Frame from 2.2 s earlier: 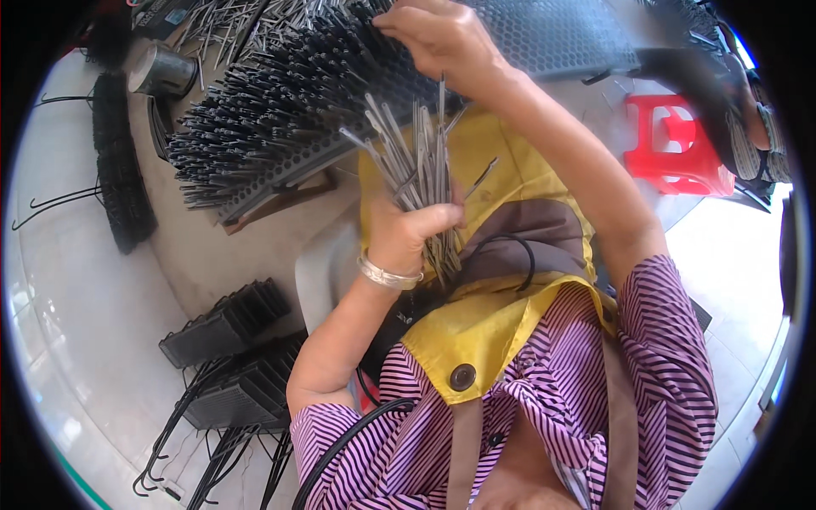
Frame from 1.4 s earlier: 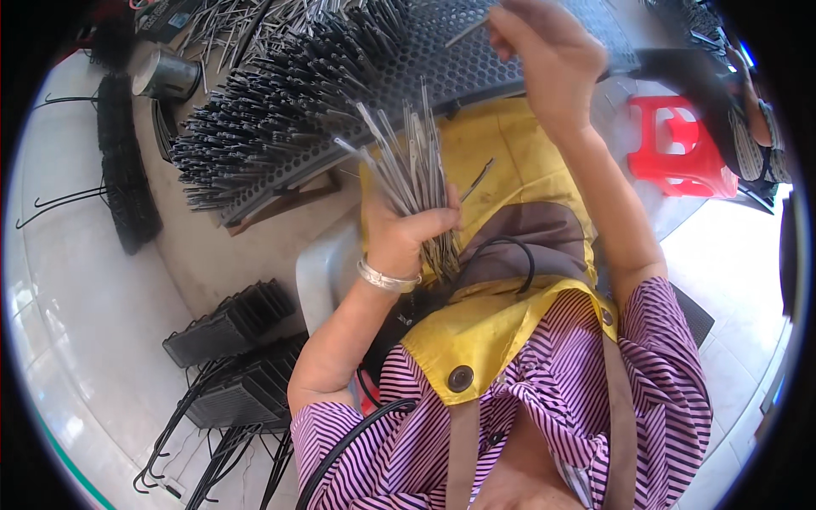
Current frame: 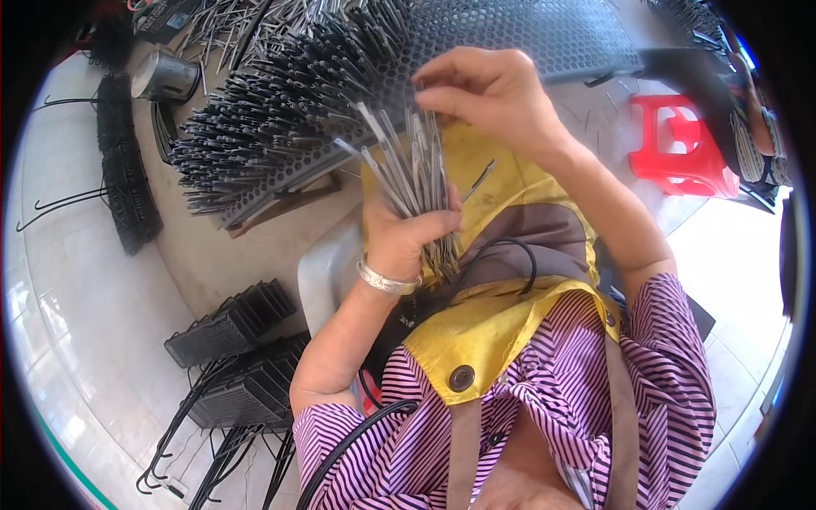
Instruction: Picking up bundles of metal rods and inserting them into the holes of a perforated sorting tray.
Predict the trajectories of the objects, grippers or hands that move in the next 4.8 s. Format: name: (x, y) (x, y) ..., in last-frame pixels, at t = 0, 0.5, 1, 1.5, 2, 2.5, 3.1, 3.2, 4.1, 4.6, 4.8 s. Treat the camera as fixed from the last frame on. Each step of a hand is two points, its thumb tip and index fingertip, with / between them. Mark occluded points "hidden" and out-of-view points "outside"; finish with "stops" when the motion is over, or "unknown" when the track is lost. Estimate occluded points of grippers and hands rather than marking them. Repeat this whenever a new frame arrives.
large bundle of metal rods: (420, 189) (425, 188) (393, 186) (403, 187) (419, 189) (418, 188) (428, 189) (419, 191) (431, 192) (435, 193) (437, 195)
thin dark metal rod: (479, 180) (479, 180) (479, 180) (481, 105) hidden hidden hidden hidden hidden hidden hidden
single metal rod: hidden hidden hidden hidden hidden hidden (422, 40) (397, 40) hidden hidden hidden
small bunch of metal rods: hidden hidden hidden hidden hidden hidden hidden hidden (448, 73) (424, 39) (421, 35)
left hand: (457, 217)/(445, 185) (460, 218)/(453, 191) (436, 211)/(425, 175) (443, 209)/(434, 177) (458, 215)/(451, 187) (456, 212)/(449, 180) (464, 218)/(454, 180) (459, 220)/(450, 182) (461, 219)/(459, 195) (461, 222)/(462, 203) (462, 225)/(461, 201)
right hand: (427, 90)/(416, 72) outside (472, 104)/(476, 80) (509, 78)/(502, 68) (397, 35)/(393, 19) (429, 104)/(429, 104) outside (424, 15)/outside (473, 23)/(462, 24) outside (440, 2)/outside

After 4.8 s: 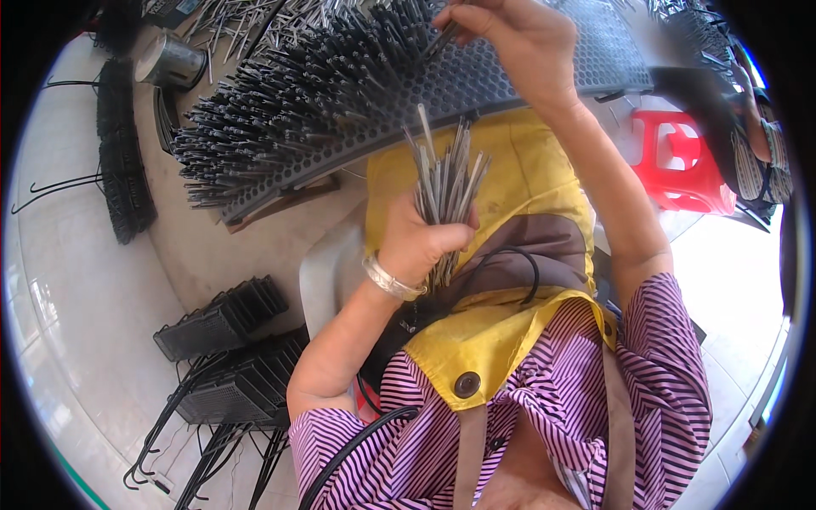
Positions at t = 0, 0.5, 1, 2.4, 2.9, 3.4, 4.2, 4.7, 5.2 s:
right hand: (464, 8)/(454, 1) (411, 37)/(429, 41) (421, 45)/(425, 39) (471, 11)/outside (412, 68)/(386, 47) (443, 139)/(434, 122) (415, 56)/(398, 38) (451, 124)/(446, 121) (480, 84)/(467, 86)

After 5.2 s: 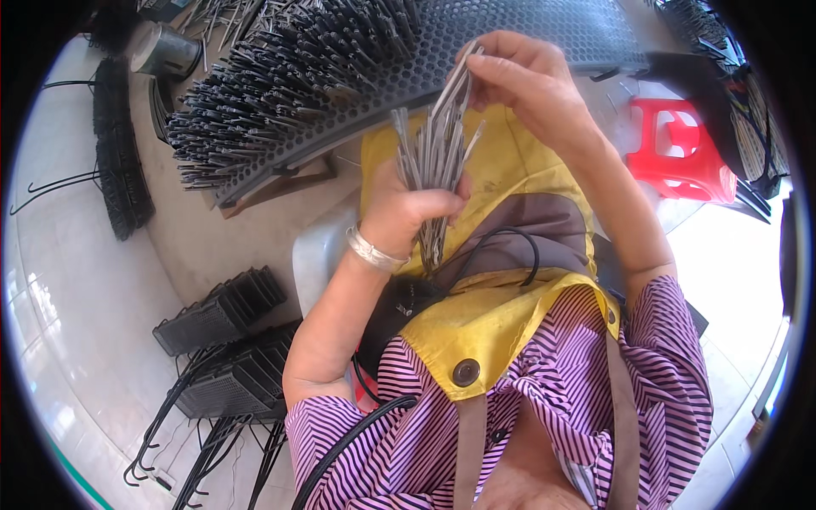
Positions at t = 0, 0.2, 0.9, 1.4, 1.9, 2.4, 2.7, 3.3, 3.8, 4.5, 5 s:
large bundle of metal rods: (433, 178) (432, 180) (430, 177) (431, 177) (435, 179) (432, 179) (433, 179) (434, 169) (440, 155) (453, 164) (459, 173)
small bunch of metal rods: (455, 83) (453, 81) (460, 57) (435, 36) (434, 39) (412, 40) (396, 47) hidden hidden hidden hidden
left hand: (457, 202)/(459, 178) (456, 199)/(457, 180) (454, 199)/(455, 179) (456, 198)/(456, 178) (458, 200)/(458, 178) (458, 203)/(461, 168) (460, 203)/(462, 167) (457, 191)/(462, 158) (459, 175)/(469, 137) (470, 178)/(478, 142) (475, 186)/(481, 154)
right hand: (475, 61)/(461, 64) (471, 63)/(455, 61) (491, 16)/(482, 18) (457, 15)/(452, 5) (454, 24)/(446, 10) (426, 24)/(421, 0) (404, 39)/(392, 16) (405, 40)/(405, 36) (409, 34)/(402, 24) outside (393, 5)/(399, 1)

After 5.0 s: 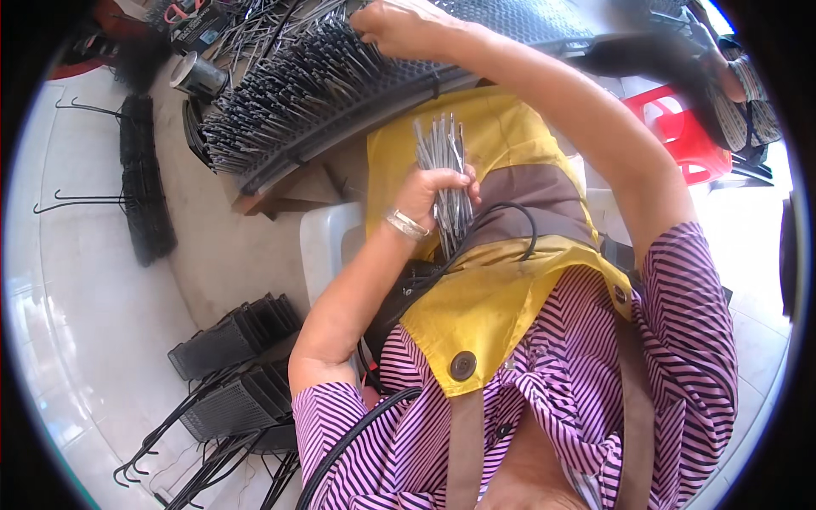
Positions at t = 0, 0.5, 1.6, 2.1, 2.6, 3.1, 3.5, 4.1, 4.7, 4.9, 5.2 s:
large bundle of metal rods: (446, 173) (454, 181) (414, 192) (418, 189) (416, 188) (418, 188) (425, 190) (426, 188) (429, 187) stops
small bunch of metal rods: hidden hidden (455, 190) (459, 158) (461, 163) (423, 51) (414, 44) (398, 43) (378, 51) (369, 58) (370, 57)
left hand: (461, 181)/(465, 156) (465, 189)/(471, 173) (436, 195)/(432, 178) (444, 198)/(436, 182) (440, 198)/(435, 184) (439, 196)/(433, 186) (446, 199)/(441, 188) (448, 197)/(444, 188) (450, 195)/(448, 189) stops
right hand: (374, 36)/(379, 33) (374, 28)/(372, 25) (451, 170)/(453, 173) (457, 145)/(455, 144) (456, 156)/(454, 152) (446, 32)/(439, 33) (417, 31)/(418, 31) (396, 46)/(392, 41) (373, 56)/(373, 45) (367, 64)/(363, 51) (369, 63)/(366, 50)

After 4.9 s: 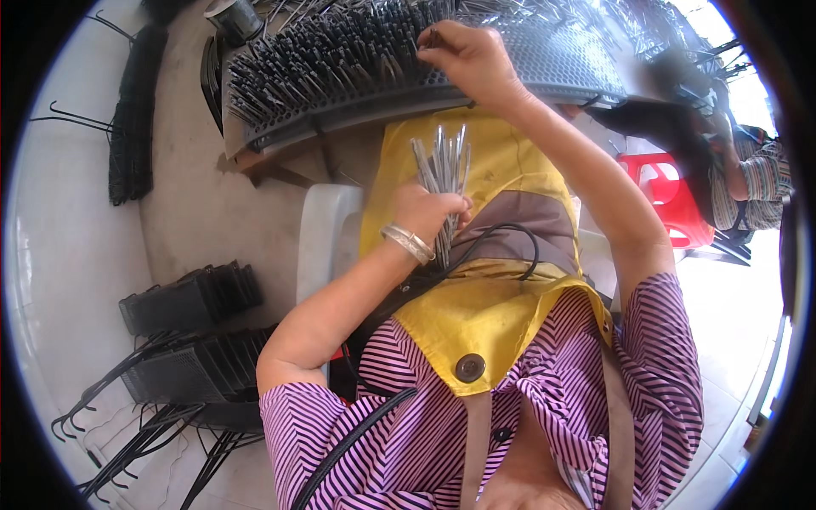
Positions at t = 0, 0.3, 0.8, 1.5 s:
right hand: (423, 51)/(423, 37) (424, 50)/(424, 37) (426, 38)/(444, 34) (417, 32)/(435, 35)

